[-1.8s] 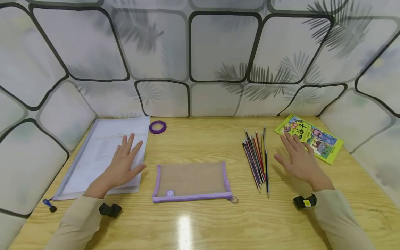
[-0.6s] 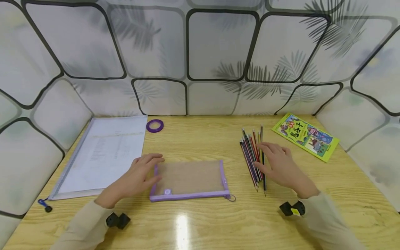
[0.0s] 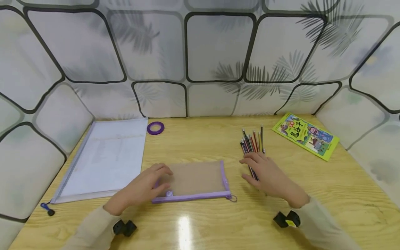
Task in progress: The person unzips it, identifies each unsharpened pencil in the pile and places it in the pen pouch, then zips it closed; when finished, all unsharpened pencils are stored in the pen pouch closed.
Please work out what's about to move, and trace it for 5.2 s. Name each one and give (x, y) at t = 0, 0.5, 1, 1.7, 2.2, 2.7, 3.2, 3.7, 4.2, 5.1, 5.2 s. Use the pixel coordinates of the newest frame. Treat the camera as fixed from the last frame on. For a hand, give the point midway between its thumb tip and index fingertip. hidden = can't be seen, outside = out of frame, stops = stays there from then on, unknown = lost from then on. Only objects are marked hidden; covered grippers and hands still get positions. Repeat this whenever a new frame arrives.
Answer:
purple mesh pen pouch: (190, 181) (190, 181) (190, 181) (186, 182) (189, 188) (192, 190) (191, 190) (191, 189) (198, 194) (210, 198) (210, 198)
left hand: (172, 180) (178, 189) (179, 196) (185, 202) (198, 205) (210, 208) (213, 170) (211, 147) (210, 152) (207, 150) (208, 150)
right hand: (240, 168) (233, 190) (229, 197) (228, 180) (223, 167) (219, 157) (217, 155) (216, 154) stops

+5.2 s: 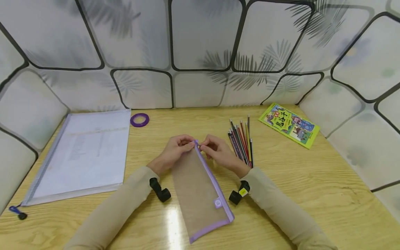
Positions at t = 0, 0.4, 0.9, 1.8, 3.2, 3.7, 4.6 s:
purple mesh pen pouch: (199, 191) (196, 190) (193, 187) (191, 180) (193, 185) (192, 183) (195, 178)
left hand: (195, 142) (194, 142) (190, 138) (183, 132) (189, 136) (190, 133) (196, 153)
right hand: (201, 148) (201, 151) (204, 163) (223, 192) (204, 172) (201, 166) (201, 160)

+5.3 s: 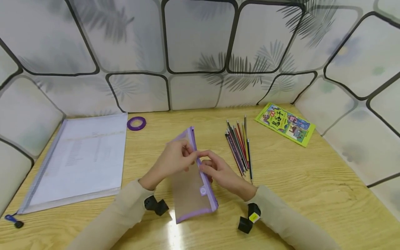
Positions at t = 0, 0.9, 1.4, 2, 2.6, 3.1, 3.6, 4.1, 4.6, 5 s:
purple mesh pen pouch: (191, 178) (186, 170) (184, 161) (185, 162) (179, 160) (177, 160) (176, 158) (176, 156) (176, 157) (177, 159)
left hand: (196, 156) (187, 148) (169, 139) (170, 140) (170, 138) (169, 138) (167, 135) (167, 133) (167, 134) (170, 136)
right hand: (197, 161) (202, 160) (206, 158) (205, 156) (206, 155) (224, 143) (237, 137) (237, 140) (234, 137) (234, 139)

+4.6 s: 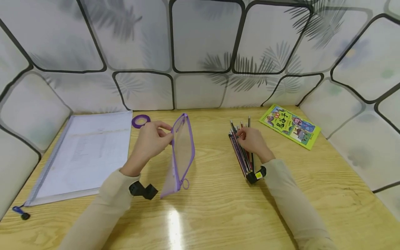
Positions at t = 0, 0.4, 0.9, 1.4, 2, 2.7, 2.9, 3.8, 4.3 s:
dark unsharpened pencil with eraser: hidden hidden (239, 146) (238, 146) (238, 141) (225, 138) (223, 139) (204, 152) (197, 151)
left hand: (172, 133) (174, 134) (175, 134) (176, 135) (176, 135) (174, 136) (175, 136) (178, 135) (179, 136)
right hand: (237, 137) (237, 139) (236, 140) (236, 140) (235, 133) (224, 132) (221, 133) (201, 146) (195, 145)

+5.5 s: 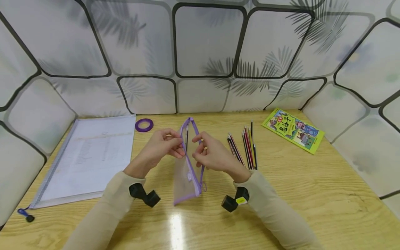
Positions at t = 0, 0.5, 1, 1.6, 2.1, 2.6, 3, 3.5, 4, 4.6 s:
right hand: (192, 148) (193, 147) (199, 145) (214, 140) (232, 136) (239, 135) (244, 138) (243, 143) (242, 146) (241, 147)

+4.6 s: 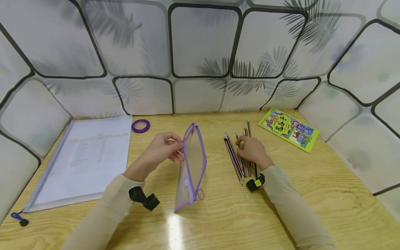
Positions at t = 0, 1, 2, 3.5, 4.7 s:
dark unsharpened pencil with eraser: (242, 155) (240, 148) (221, 149) (201, 155) hidden
right hand: (238, 146) (237, 138) (216, 137) (196, 144) (195, 143)

